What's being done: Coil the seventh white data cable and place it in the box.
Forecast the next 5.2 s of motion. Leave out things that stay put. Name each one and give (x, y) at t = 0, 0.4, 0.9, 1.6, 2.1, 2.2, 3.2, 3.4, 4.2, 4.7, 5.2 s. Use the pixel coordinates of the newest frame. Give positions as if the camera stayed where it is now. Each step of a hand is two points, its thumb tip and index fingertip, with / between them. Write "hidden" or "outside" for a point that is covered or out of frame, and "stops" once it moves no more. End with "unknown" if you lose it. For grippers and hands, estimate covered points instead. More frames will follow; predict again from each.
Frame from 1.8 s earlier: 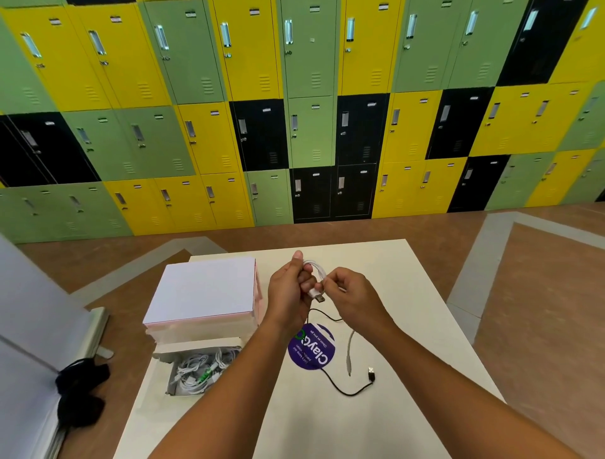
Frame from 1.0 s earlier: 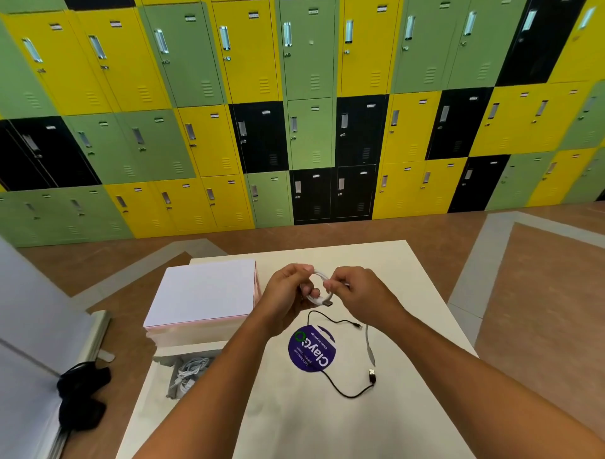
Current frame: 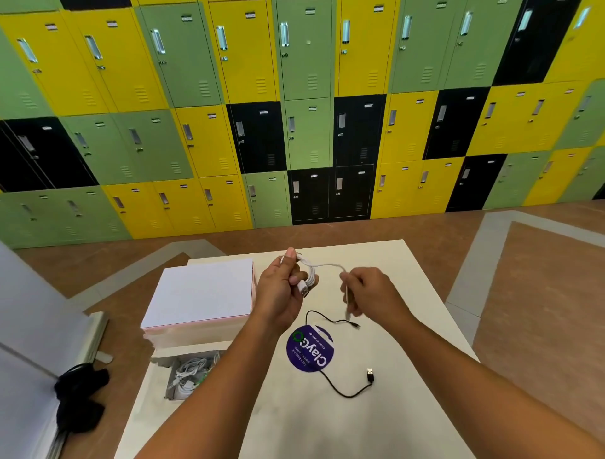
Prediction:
white data cable: (308, 274) (320, 273) (322, 281) (318, 283) (318, 285) (320, 286) (315, 273) (313, 272) (325, 295) (323, 297) (319, 294)
left hand: (295, 251)/(302, 256) (307, 253)/(315, 263) (315, 258)/(320, 271) (312, 259)/(318, 271) (312, 263)/(315, 276) (312, 265)/(314, 279) (303, 251)/(310, 265) (295, 253)/(307, 263) (323, 274)/(324, 290) (316, 277)/(316, 298) (313, 269)/(316, 291)
right hand: (344, 273)/(345, 293) (351, 243)/(338, 253) (336, 264)/(328, 275) (324, 274)/(316, 282) (313, 306)/(312, 297) (317, 318)/(315, 305) (312, 283)/(312, 296) (314, 279)/(313, 290) (325, 290)/(326, 301) (329, 287)/(332, 299) (336, 278)/(327, 287)

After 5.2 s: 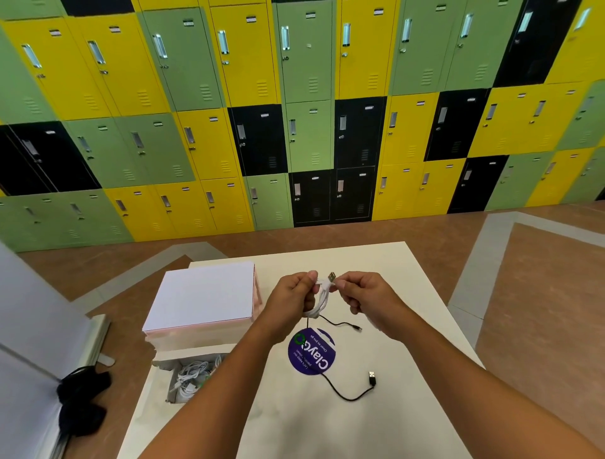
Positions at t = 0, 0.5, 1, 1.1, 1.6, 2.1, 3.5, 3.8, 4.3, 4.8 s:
white data cable: (320, 297) (317, 290) (326, 290) (324, 291) (324, 283) (303, 288) (320, 281) (326, 277) stops
left hand: (314, 272)/(317, 294) (304, 266)/(314, 286) (317, 266)/(337, 281) (314, 268)/(334, 280) (310, 263)/(330, 274) (288, 265)/(304, 272) (307, 268)/(315, 276) (314, 268)/(322, 273) (314, 263)/(318, 264) (314, 266)/(315, 265)
right hand: (337, 281)/(328, 290) (341, 290)/(340, 294) (329, 287)/(329, 286) (326, 293)/(323, 290) (313, 298)/(308, 294) (315, 325)/(313, 308) (342, 282)/(339, 277) (341, 280)/(341, 272) (330, 283)/(321, 281) (332, 282)/(323, 276)

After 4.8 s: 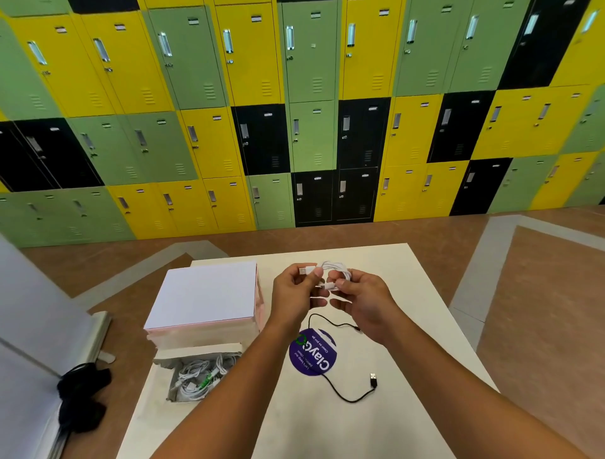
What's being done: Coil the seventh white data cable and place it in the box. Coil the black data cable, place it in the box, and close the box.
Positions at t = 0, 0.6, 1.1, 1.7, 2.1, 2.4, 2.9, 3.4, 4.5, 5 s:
white data cable: (332, 274) (332, 279) (322, 294) (236, 325) (188, 376) (196, 376) (204, 374) (211, 370) hidden hidden
black data cable: (339, 394) (339, 394) (339, 394) (339, 394) (339, 394) (339, 394) (339, 394) (339, 394) (357, 408) (355, 344)
left hand: (317, 267)/(319, 265) (319, 271)/(319, 270) (305, 291)/(308, 286) (228, 338)/(225, 331) (177, 364)/(182, 369) (190, 377)/(184, 372) (203, 383)/(198, 365) (207, 371)/(208, 363) (348, 397)/(351, 396) (344, 323)/(345, 304)
right hand: (335, 282)/(326, 276) (325, 289)/(333, 272) (327, 300)/(331, 289) (242, 327)/(243, 316) (199, 385)/(190, 377) (203, 388)/(197, 377) (217, 388)/(204, 366) (222, 388)/(209, 385) (367, 390)/(373, 394) (353, 327)/(352, 316)

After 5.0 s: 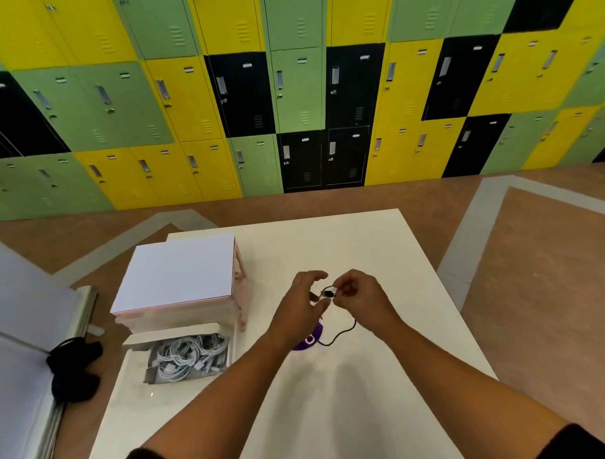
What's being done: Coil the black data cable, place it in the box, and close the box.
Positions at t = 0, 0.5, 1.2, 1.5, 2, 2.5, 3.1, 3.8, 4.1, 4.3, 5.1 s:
black data cable: (340, 317) (348, 307) (352, 306) (329, 268) (305, 288) (304, 281) (312, 281) (312, 281) (307, 267) (296, 262) (302, 272)
left hand: (328, 297)/(329, 277) (298, 276)/(310, 266) (302, 269)/(315, 283) (289, 250)/(294, 260) (279, 244)/(298, 246) (300, 265)/(316, 280) (306, 267)/(325, 278) (307, 273)/(321, 284) (298, 250)/(313, 252) (287, 241)/(297, 238) (292, 262)/(301, 274)
right hand: (338, 301)/(336, 290) (327, 261)/(326, 267) (317, 262)/(311, 264) (324, 265)/(314, 271) (293, 297)/(294, 304) (311, 257)/(310, 265) (318, 256)/(314, 261) (320, 252)/(317, 259) (311, 258)/(307, 271) (300, 289)/(292, 297) (307, 257)/(303, 265)

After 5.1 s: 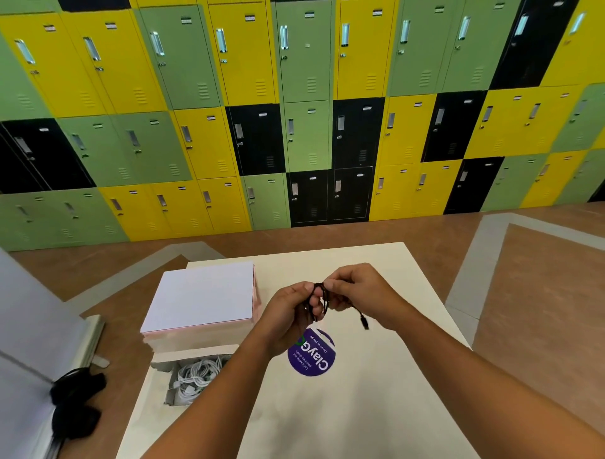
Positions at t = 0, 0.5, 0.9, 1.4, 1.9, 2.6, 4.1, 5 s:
black data cable: (320, 298) (317, 292) (319, 295) (323, 295) (324, 298) (309, 287) (317, 290) (307, 283)
left hand: (314, 286)/(322, 296) (303, 279)/(308, 286) (308, 282)/(311, 290) (314, 284)/(320, 295) (316, 281)/(326, 293) (297, 272)/(309, 283) (310, 269)/(320, 283) (298, 266)/(308, 277)
right hand: (327, 282)/(324, 289) (328, 296)/(327, 301) (336, 277)/(337, 284) (330, 269)/(333, 274) (324, 280)/(331, 286) (317, 301)/(315, 290) (327, 294)/(329, 288) (316, 304)/(313, 296)

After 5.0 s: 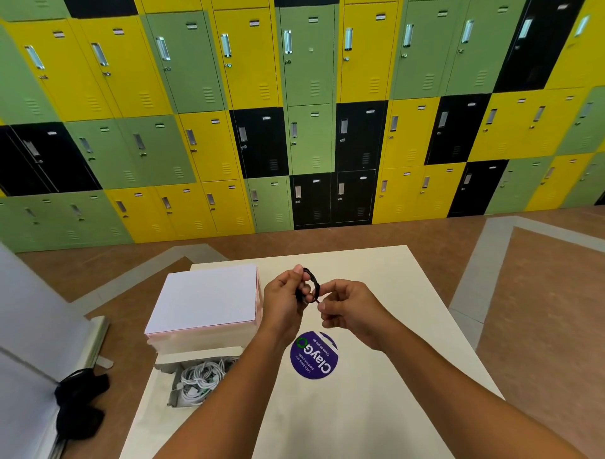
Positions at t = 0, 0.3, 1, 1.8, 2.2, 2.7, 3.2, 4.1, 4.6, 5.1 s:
black data cable: (310, 286) (311, 287) (320, 311) (324, 324) (323, 321) (324, 320) (323, 311) (319, 321) (310, 300) (316, 299)
left hand: (301, 269)/(311, 279) (298, 271)/(310, 279) (309, 310)/(315, 302) (322, 311)/(326, 314) (319, 307)/(321, 310) (314, 304)/(326, 318) (316, 294)/(326, 302) (320, 306)/(324, 307) (302, 285)/(309, 287) (307, 285)/(314, 291)
right hand: (318, 307)/(316, 299) (329, 301)/(321, 297) (342, 307)/(332, 306) (337, 314)/(327, 314) (335, 306)/(330, 304) (343, 298)/(336, 299) (330, 307)/(334, 301) (322, 308)/(329, 304) (329, 318)/(326, 319) (319, 300)/(327, 290)

